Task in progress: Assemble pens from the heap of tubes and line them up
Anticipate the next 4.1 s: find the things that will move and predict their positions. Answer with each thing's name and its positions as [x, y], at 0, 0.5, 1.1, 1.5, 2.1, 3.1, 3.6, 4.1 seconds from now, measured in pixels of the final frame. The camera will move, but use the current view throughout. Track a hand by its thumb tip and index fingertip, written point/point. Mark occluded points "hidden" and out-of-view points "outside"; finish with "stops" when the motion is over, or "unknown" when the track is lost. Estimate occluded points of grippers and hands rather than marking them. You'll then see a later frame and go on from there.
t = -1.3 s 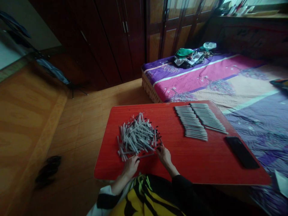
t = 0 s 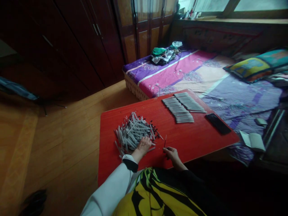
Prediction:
grey translucent pen barrel: hidden [146, 137] [148, 143] [149, 143] hidden [139, 153] [141, 148] hidden
small black pen tip: hidden hidden hidden hidden hidden [156, 136] [154, 141] [152, 141]
left hand: [156, 148]/[153, 145] [149, 138]/[150, 137] [145, 142]/[146, 142] [146, 143]/[147, 142] unknown
right hand: [164, 148]/[164, 151] [164, 147]/[165, 147] [159, 143]/[159, 142] [157, 143]/[157, 142] [149, 156]/[149, 144] [156, 138]/[156, 138] [155, 142]/[154, 143] [154, 145]/[152, 142]

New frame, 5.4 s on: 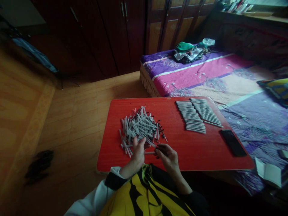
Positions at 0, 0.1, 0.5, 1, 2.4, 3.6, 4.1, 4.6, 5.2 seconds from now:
right hand: [155, 150]/[157, 146] [155, 150]/[158, 147] [156, 150]/[157, 147] [157, 152]/[158, 148] [161, 148]/[161, 146] [156, 147]/[158, 144] [156, 148]/[157, 145] [157, 146]/[157, 146] [159, 146]/[158, 151]

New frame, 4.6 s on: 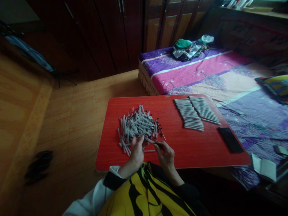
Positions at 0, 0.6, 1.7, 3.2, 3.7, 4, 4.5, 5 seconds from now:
grey translucent pen barrel: [148, 140] [149, 140] [148, 143] [137, 143] [139, 144] [141, 144] [148, 142] [149, 145]
translucent pen cap: hidden hidden hidden hidden [154, 130] [157, 133] [158, 135] [157, 140]
left hand: [144, 135]/[141, 135] [145, 136]/[142, 135] [145, 139]/[143, 138] [136, 139]/[134, 138] [138, 139]/[136, 137] [142, 140]/[142, 138] [148, 145]/[152, 140] [149, 147]/[153, 143]
right hand: [155, 145]/[154, 144] [157, 145]/[156, 149] [155, 148]/[155, 152] [153, 128]/[152, 129] [154, 131]/[152, 129] [156, 131]/[154, 133] [160, 136]/[158, 135] [159, 140]/[157, 140]

